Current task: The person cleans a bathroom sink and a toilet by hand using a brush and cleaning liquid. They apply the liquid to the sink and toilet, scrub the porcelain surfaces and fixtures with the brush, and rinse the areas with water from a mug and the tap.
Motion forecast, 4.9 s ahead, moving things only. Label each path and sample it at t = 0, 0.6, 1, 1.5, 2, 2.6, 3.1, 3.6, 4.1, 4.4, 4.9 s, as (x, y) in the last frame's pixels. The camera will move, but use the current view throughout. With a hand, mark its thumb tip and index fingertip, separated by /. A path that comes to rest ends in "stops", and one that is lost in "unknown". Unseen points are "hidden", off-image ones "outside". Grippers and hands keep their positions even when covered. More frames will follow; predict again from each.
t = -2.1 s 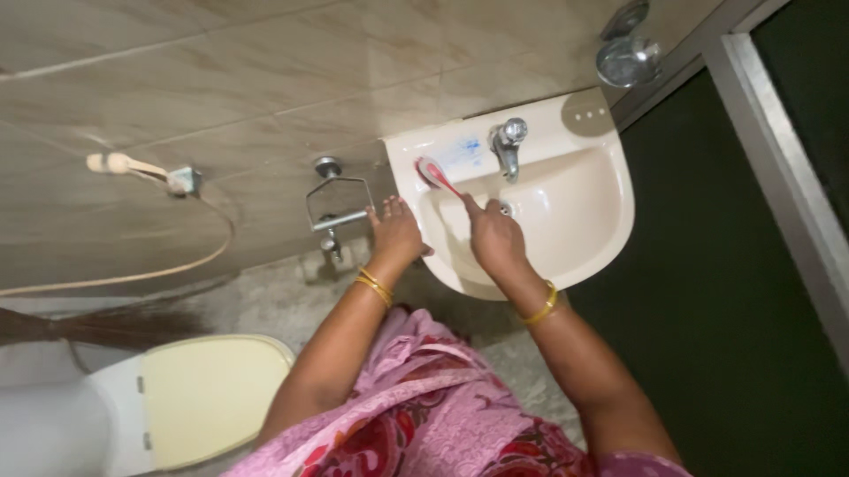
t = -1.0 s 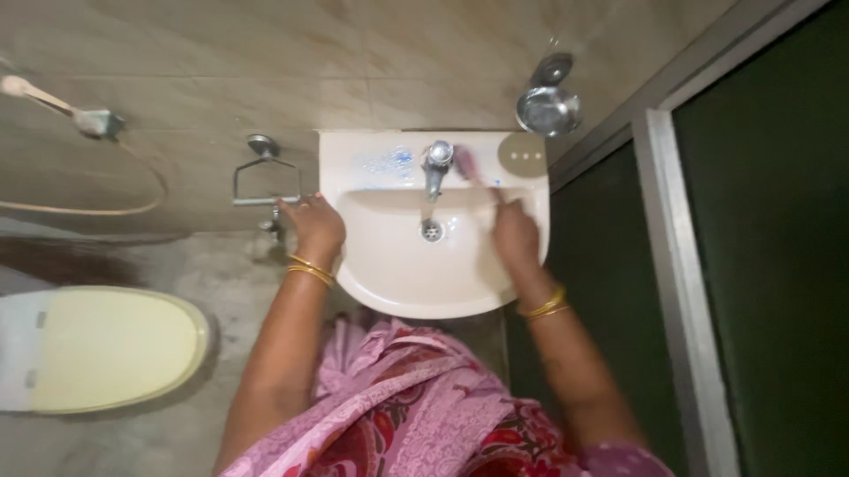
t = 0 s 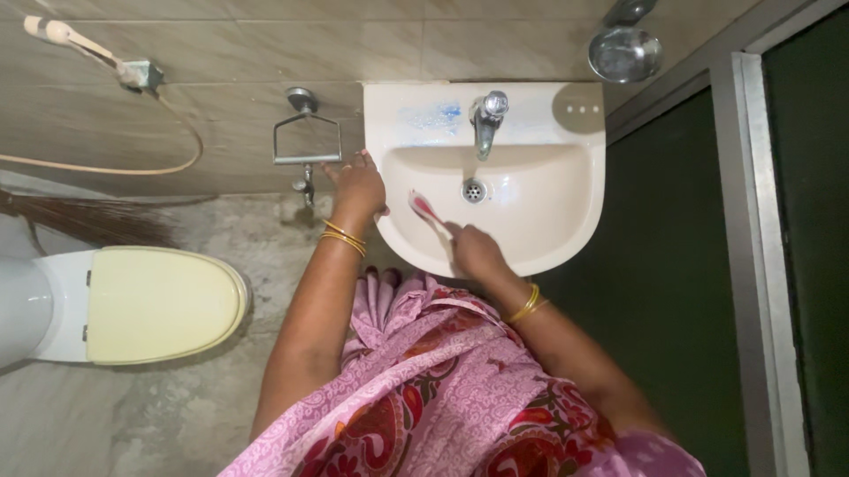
red and white scrub brush: (439, 224) (446, 238) (490, 234) (503, 192) (504, 188) (501, 190) (499, 197) (520, 207) (599, 141) (560, 186) (644, 52)
left hand: (387, 213)/(362, 149) (389, 211)/(363, 147) (422, 149)/(424, 119) (496, 93)/(494, 89) (499, 112)/(486, 103) (500, 108)/(489, 94) (511, 92)/(479, 103) (492, 108)/(489, 100) (495, 117)/(500, 97) (495, 113)/(504, 91) (515, 129)/(507, 76)
right hand: (469, 245)/(462, 228) (480, 256)/(471, 237) (512, 241)/(510, 230) (529, 208)/(519, 197) (525, 204)/(519, 195) (531, 208)/(516, 200) (526, 214)/(512, 206) (541, 216)/(537, 208) (594, 169)/(592, 160) (580, 205)/(574, 186) (672, 76)/(674, 52)

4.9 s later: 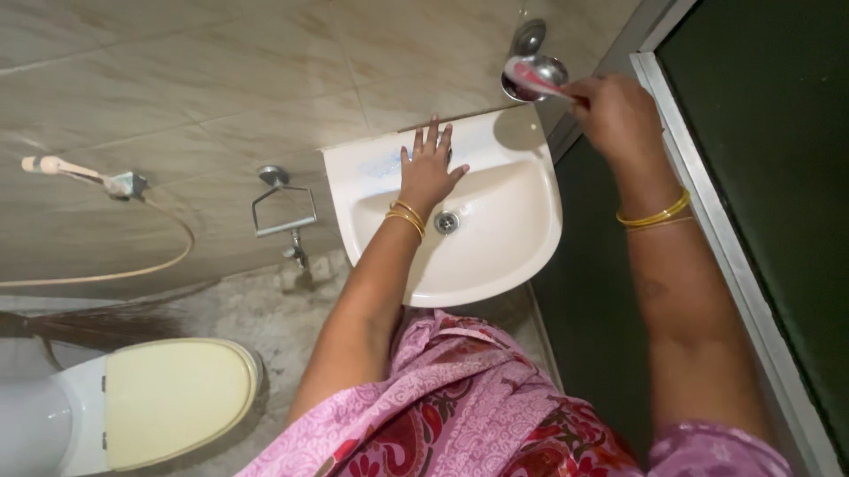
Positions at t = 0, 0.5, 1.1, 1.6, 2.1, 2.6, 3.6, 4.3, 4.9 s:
red and white scrub brush: (553, 90) (577, 79) (574, 82) (570, 99) (549, 102) (560, 101) (524, 182) (490, 167) (412, 221)
left hand: (467, 171)/(449, 126) (474, 179)/(448, 127) (471, 194)/(446, 128) (468, 196)/(446, 129) (467, 196)/(447, 129) (468, 196)/(450, 128) (385, 233)/(345, 204) (376, 232)/(341, 206) (376, 231)/(342, 205)
right hand: (582, 105)/(578, 86) (595, 91)/(589, 82) (592, 94)/(585, 86) (592, 104)/(586, 94) (582, 114)/(576, 101) (570, 125)/(567, 112) (544, 210)/(538, 188) (511, 208)/(503, 181) (437, 241)/(423, 216)

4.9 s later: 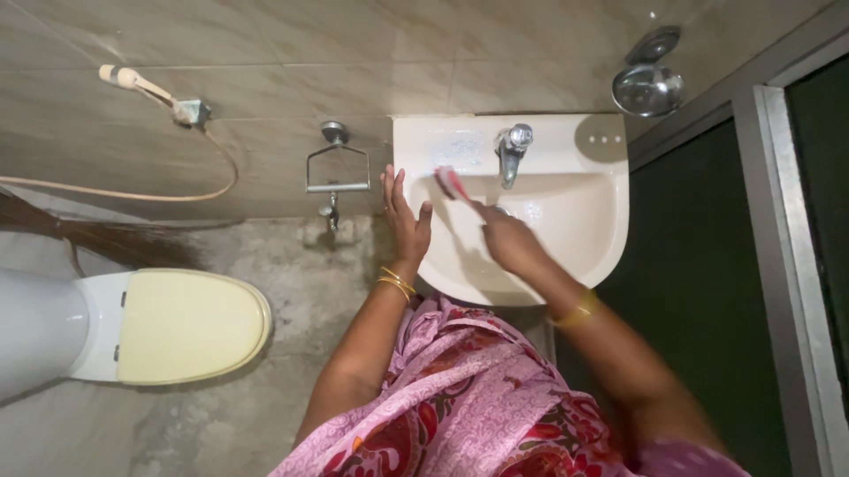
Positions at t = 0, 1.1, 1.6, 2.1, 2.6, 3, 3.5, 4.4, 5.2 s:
red and white scrub brush: (467, 200) (666, 109) (674, 96) (695, 91) (674, 100) (659, 87) (674, 89) (559, 154) (634, 111)
left hand: (431, 203)/(400, 170) (439, 203)/(407, 171) (438, 202)/(407, 171) (440, 202)/(409, 171) (454, 199)/(422, 166) (551, 130)/(551, 82) (552, 121)/(564, 54) (484, 76)/(462, 18) (441, 238)/(417, 202)
right hand: (489, 224)/(478, 197) (697, 121)/(705, 106) (695, 111)/(702, 100) (699, 113)/(703, 101) (679, 113)/(689, 100) (683, 100)/(680, 85) (676, 117)/(681, 107) (571, 176)/(571, 155) (644, 144)/(651, 122)

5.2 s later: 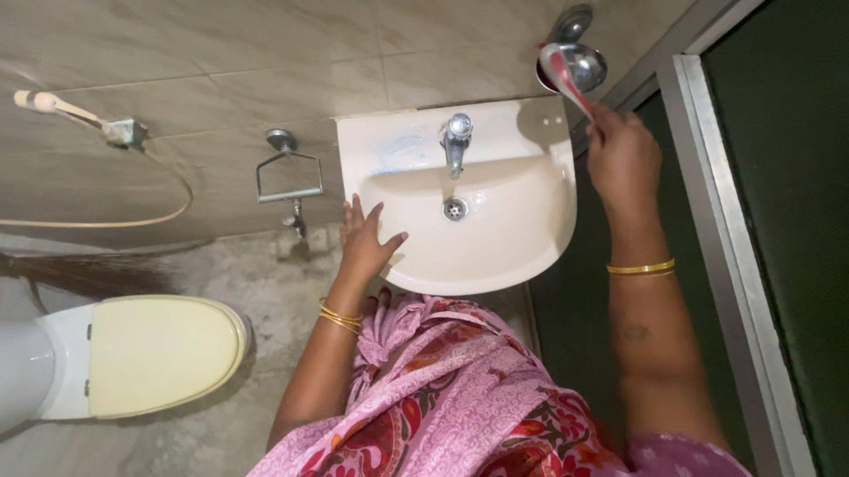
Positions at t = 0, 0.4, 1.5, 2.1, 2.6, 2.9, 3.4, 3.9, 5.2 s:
red and white scrub brush: (577, 97) (628, 72) (640, 61) (600, 80) (602, 70) (459, 152) (435, 159) (426, 156) (362, 214)
left hand: (407, 237)/(380, 204) (406, 238)/(383, 205) (407, 238)/(386, 206) (410, 241)/(389, 210) (398, 253)/(364, 217) (370, 239)/(364, 228) (372, 238)/(368, 232) (382, 271)/(354, 234) (301, 250)/(279, 231)
right hand: (590, 128)/(594, 106) (633, 113)/(634, 89) (650, 103)/(647, 85) (616, 113)/(618, 90) (601, 112)/(605, 90) (488, 192)/(483, 163) (449, 200)/(443, 167) (436, 191)/(430, 163) (370, 256)/(356, 222)

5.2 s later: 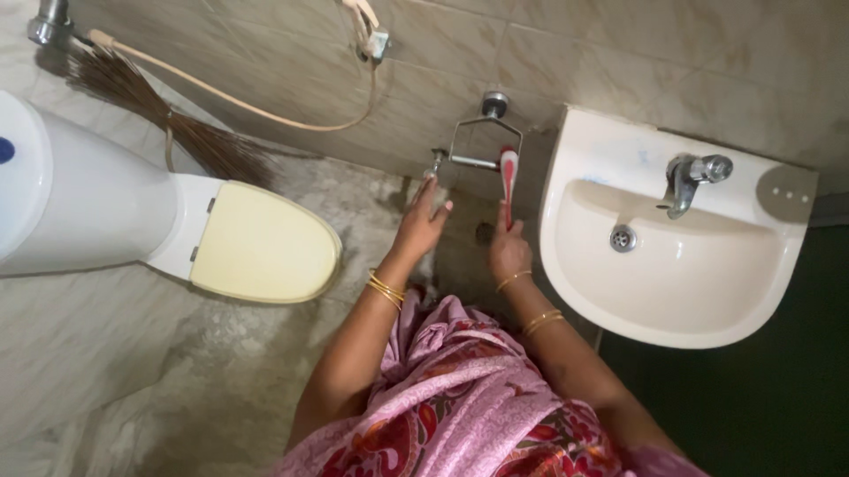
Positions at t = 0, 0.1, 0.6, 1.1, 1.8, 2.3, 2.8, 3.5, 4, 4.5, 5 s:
red and white scrub brush: (508, 193) (493, 194) (479, 192) (466, 193) (655, 193) (640, 259) (620, 249) (621, 251) (691, 265) (677, 239) (653, 234)
round chrome tap knob: (716, 168) (716, 168) (716, 168) (716, 168) (716, 168) (716, 168) (692, 153) (694, 154) (756, 176) stops
left hand: (450, 207)/(434, 178) (446, 195)/(432, 175) (441, 187)/(431, 175) (457, 187)/(446, 174) (492, 215)/(472, 188) (581, 220)/(574, 176) (679, 163)/(672, 156) (676, 158)/(658, 152) (660, 180)/(676, 143) (574, 214)/(553, 172) (574, 217)/(559, 175)
right hand: (495, 237)/(499, 199) (490, 238)/(495, 201) (487, 242)/(487, 201) (479, 235)/(478, 201) (621, 217)/(632, 187) (640, 286)/(649, 277) (633, 272)/(618, 271) (633, 275)/(617, 276) (696, 302)/(708, 281) (698, 272)/(694, 248) (675, 276)/(668, 248)

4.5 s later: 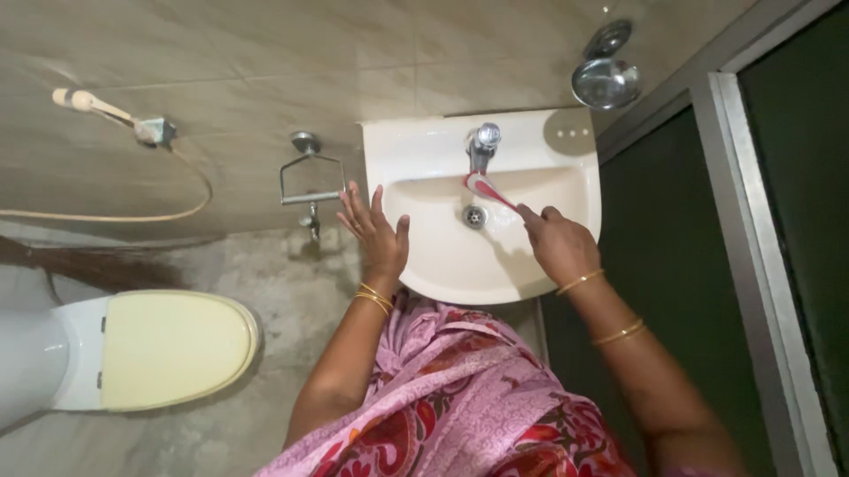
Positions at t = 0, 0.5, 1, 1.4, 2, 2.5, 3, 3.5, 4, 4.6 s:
red and white scrub brush: (503, 201) (482, 205) (498, 167) (517, 182) (517, 179) (518, 163) (511, 143) (514, 148) (511, 176) (453, 182)
left hand: (409, 213)/(377, 183) (414, 215)/(387, 183) stops
right hand: (528, 223)/(519, 203) (513, 234)/(499, 212) (531, 198)/(515, 176) (540, 215)/(533, 195) (528, 192)/(525, 181) (529, 186)/(530, 174) (526, 173)/(527, 157) (526, 173)/(526, 159) (531, 233)/(531, 193) (441, 209)/(452, 176)

